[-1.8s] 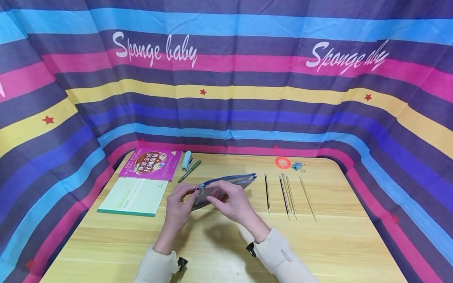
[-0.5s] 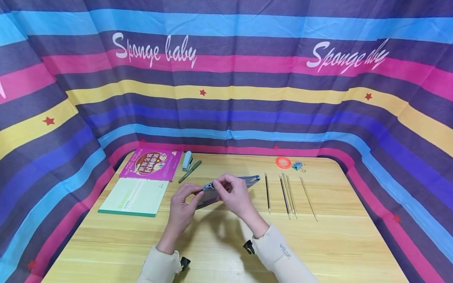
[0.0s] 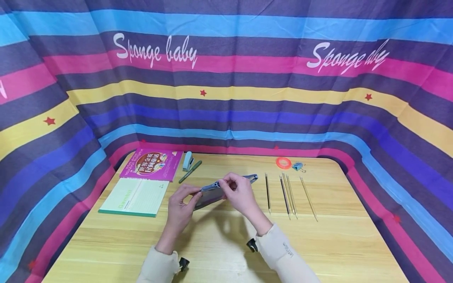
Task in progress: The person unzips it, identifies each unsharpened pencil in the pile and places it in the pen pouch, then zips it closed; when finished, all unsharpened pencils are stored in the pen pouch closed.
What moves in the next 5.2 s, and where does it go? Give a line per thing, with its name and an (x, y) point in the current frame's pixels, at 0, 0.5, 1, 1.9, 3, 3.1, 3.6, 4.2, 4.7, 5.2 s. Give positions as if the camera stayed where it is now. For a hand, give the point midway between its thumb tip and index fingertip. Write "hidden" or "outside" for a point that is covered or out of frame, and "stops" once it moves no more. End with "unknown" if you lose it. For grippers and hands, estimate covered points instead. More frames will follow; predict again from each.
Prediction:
gray mesh zippered pen pouch: (223, 192) (222, 192) (222, 192) (219, 192) (213, 195) stops
left hand: (200, 195) (198, 195) (197, 196) (194, 197) (183, 196) (182, 196) (182, 197) stops
right hand: (217, 186) (223, 185) (228, 184) (235, 183) (248, 180) stops

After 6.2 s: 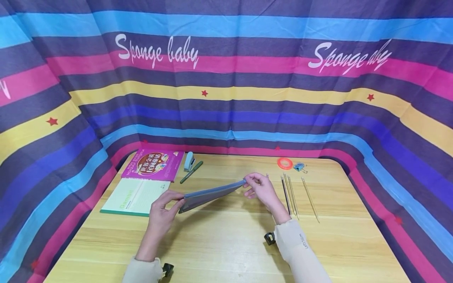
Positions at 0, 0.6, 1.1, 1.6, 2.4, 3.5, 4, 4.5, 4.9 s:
right hand: (244, 180) (247, 189) (244, 198) (241, 203) stops

